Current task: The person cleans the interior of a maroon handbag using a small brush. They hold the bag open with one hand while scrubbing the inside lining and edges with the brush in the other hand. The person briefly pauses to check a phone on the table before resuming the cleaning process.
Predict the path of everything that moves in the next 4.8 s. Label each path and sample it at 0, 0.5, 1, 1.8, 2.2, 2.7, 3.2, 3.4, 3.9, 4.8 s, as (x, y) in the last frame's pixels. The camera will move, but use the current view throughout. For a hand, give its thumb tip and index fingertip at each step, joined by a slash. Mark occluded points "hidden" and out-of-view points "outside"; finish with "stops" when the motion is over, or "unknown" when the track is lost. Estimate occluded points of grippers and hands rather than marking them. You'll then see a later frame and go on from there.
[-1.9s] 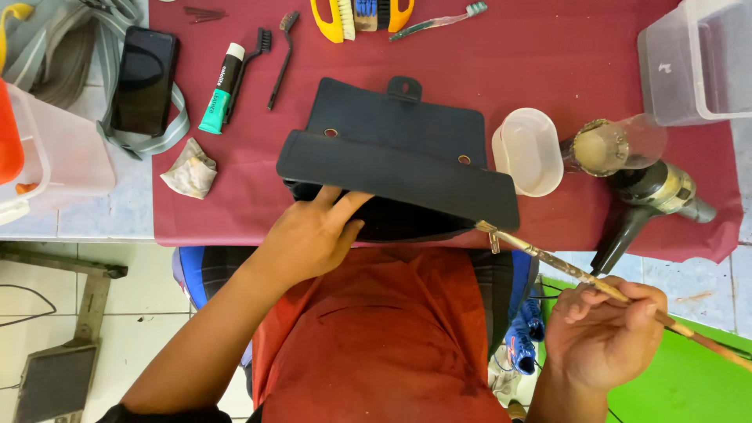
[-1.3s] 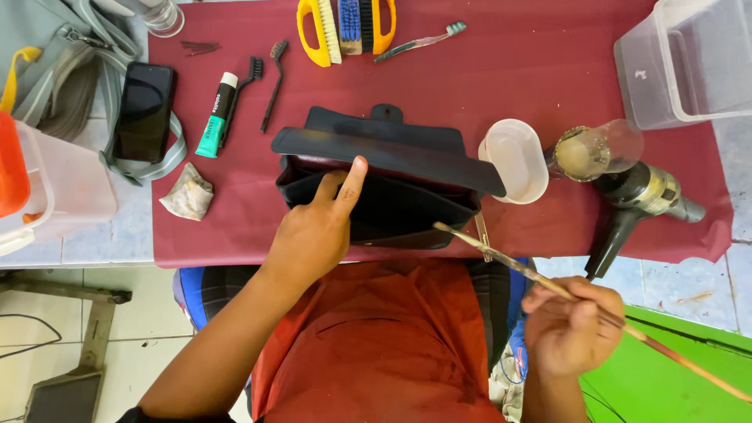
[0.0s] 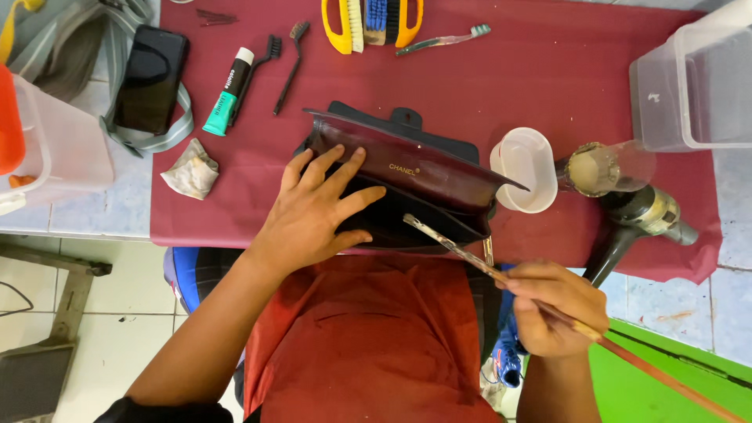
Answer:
black and maroon Chanel handbag: (399, 186) (395, 192) (395, 193) (393, 189) (392, 188) (399, 188) (397, 187) (396, 188) (386, 186) (365, 185)
long wooden paintbrush: (570, 320) (549, 308) (487, 308) (430, 278) (434, 280) (422, 263) (405, 273) (434, 306) (458, 290) (461, 284)
left hand: (369, 236)/(382, 190) (366, 256)/(379, 191) (367, 268)/(381, 189) (361, 264)/(375, 186) (365, 260)/(374, 186) (359, 254)/(360, 184) (346, 259)/(360, 184) (345, 259)/(360, 185) (340, 260)/(356, 186) (334, 257)/(346, 187)
right hand: (520, 294)/(509, 288) (511, 289)/(500, 285) (436, 273)/(429, 270) (378, 244)/(372, 246) (383, 243)/(375, 248) (373, 234)/(363, 235) (368, 239)/(358, 241) (425, 264)/(419, 274) (420, 249)/(406, 257) (418, 257)/(413, 261)

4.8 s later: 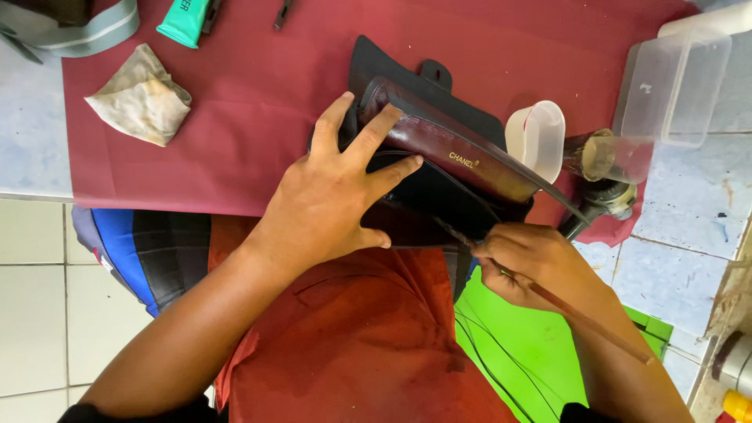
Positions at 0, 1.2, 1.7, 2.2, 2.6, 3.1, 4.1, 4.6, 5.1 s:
black and maroon Chanel handbag: (437, 167) (450, 170) (457, 173) (457, 175) (453, 174) (454, 175) (460, 170) stops
long wooden paintbrush: (543, 291) (482, 303) (503, 314) (532, 320) (514, 319) (474, 293) (491, 293) (496, 296) (520, 305)
left hand: (382, 246)/(415, 166) (387, 247)/(422, 164) (393, 249)/(425, 166) (393, 249)/(428, 151) (390, 248)/(423, 148) (388, 250)/(421, 150) (393, 251)/(426, 148) stops
right hand: (485, 254)/(479, 257) (453, 277)/(437, 264) (492, 266)/(494, 284) (503, 263)/(507, 285) (477, 258)/(479, 282) (431, 250)/(437, 258) (459, 244)/(486, 273) (459, 248)/(466, 268) (476, 261)/(479, 274)

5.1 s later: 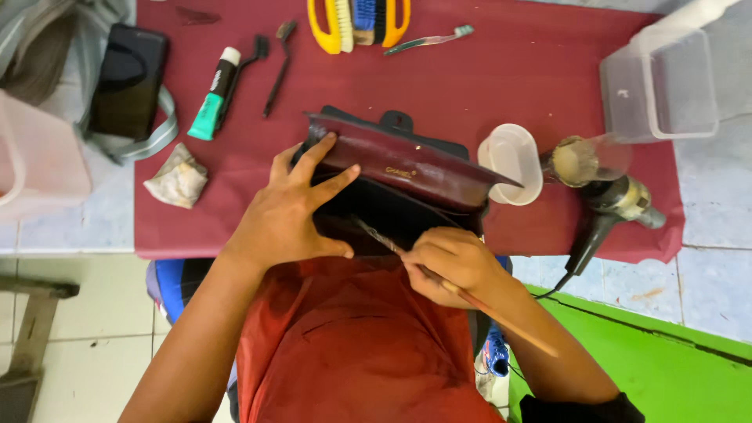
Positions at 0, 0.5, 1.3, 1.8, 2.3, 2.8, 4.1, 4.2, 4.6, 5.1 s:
black and maroon Chanel handbag: (395, 183) (395, 186) (399, 185) (399, 180) (397, 174) (402, 179) (393, 176) (390, 174) (383, 172) (371, 174)
long wooden paintbrush: (454, 288) (709, 285) (629, 241) (669, 250) (435, 284) (419, 286) (406, 318) (414, 318) (414, 303) (455, 254)
right hand: (408, 252)/(408, 262) (690, 235)/(683, 232) (629, 210)/(627, 206) (690, 295)/(676, 308) (397, 257)/(395, 262) (381, 262)/(378, 261) (377, 276)/(379, 275) (390, 267)/(403, 282) (387, 270)/(383, 264) (403, 245)/(394, 239)

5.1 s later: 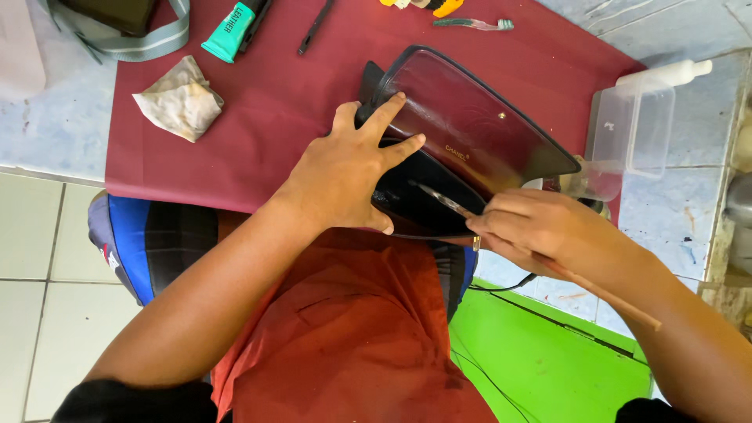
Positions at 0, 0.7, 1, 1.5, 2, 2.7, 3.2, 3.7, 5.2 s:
black and maroon Chanel handbag: (447, 155) (449, 159) (450, 158) (449, 158) (449, 160) (446, 158) (445, 155) (447, 161) (433, 170)
long wooden paintbrush: (538, 256) (540, 254) (521, 231) (512, 229) (523, 223) (513, 213) (506, 226) (508, 245) (477, 296)
left hand: (386, 236)/(420, 139) (384, 237)/(419, 141) (382, 235)/(419, 141) (382, 236)/(418, 142) (380, 239)/(418, 144) (380, 239)/(417, 141) (382, 238)/(417, 142) (385, 237)/(422, 144) (398, 242)/(424, 124)
right hand: (478, 236)/(466, 228) (484, 243)/(471, 237) (467, 223)/(464, 225) (456, 223)/(443, 217) (481, 236)/(485, 239) (440, 204)/(432, 198) (428, 206)/(430, 204) (449, 224)/(446, 220) (456, 271)/(452, 270)

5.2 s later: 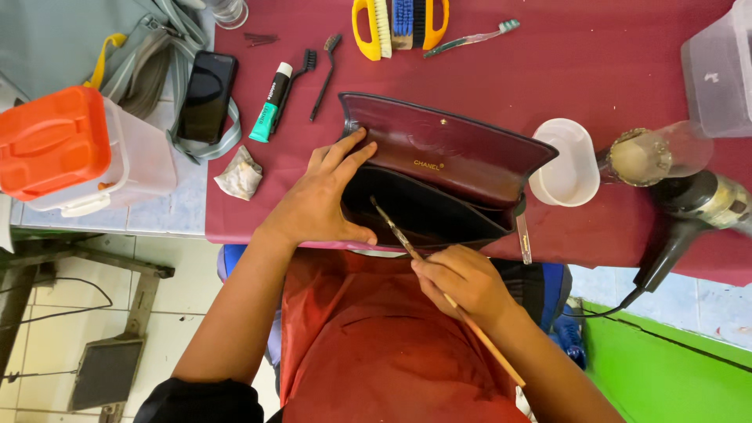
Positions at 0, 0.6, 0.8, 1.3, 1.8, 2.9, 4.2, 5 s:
long wooden paintbrush: (448, 294) (453, 300) (446, 292) (437, 291) (458, 292) (479, 285) (461, 274) (457, 270)
left hand: (374, 250)/(376, 145) (344, 216)/(365, 163) (332, 190)/(346, 187) (338, 187)/(342, 194) (246, 215)/(245, 239) (234, 91)/(180, 56) (233, 110)/(175, 80) (219, 114)/(194, 82)
right hand: (420, 270)/(418, 269) (437, 291)/(435, 290) (429, 285)/(428, 287) (424, 282)/(418, 287) (443, 287)/(441, 287) (446, 262)/(445, 258) (448, 268)/(447, 270) (446, 267)/(446, 269)

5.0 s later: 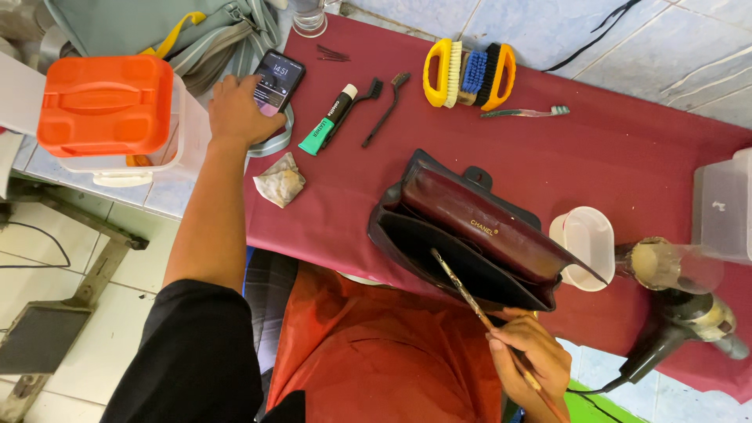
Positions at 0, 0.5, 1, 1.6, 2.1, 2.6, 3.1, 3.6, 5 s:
black and maroon Chanel handbag: (468, 235) (469, 239) (467, 243) (456, 239) (452, 237) (450, 239) (456, 242) (466, 245) (472, 230)
long wooden paintbrush: (503, 341) (516, 349) (495, 334) (496, 320) (469, 312) (471, 326) (509, 317) (525, 332) (534, 334)
left hand: (278, 115)/(260, 76) (409, 271)/(414, 245) (406, 276)/(409, 232) (411, 286)/(420, 224) (413, 289)/(422, 219) (409, 286)/(414, 221) (404, 282)/(413, 225) (399, 281)/(408, 224) (406, 273)/(403, 215)
right hand: (492, 335)/(491, 337) (496, 331)/(492, 327) (454, 308)/(451, 303) (456, 291)/(454, 294) (434, 287)/(424, 285) (444, 303)/(446, 301) (478, 295)/(479, 298) (505, 306)/(499, 315) (513, 291)/(475, 289)

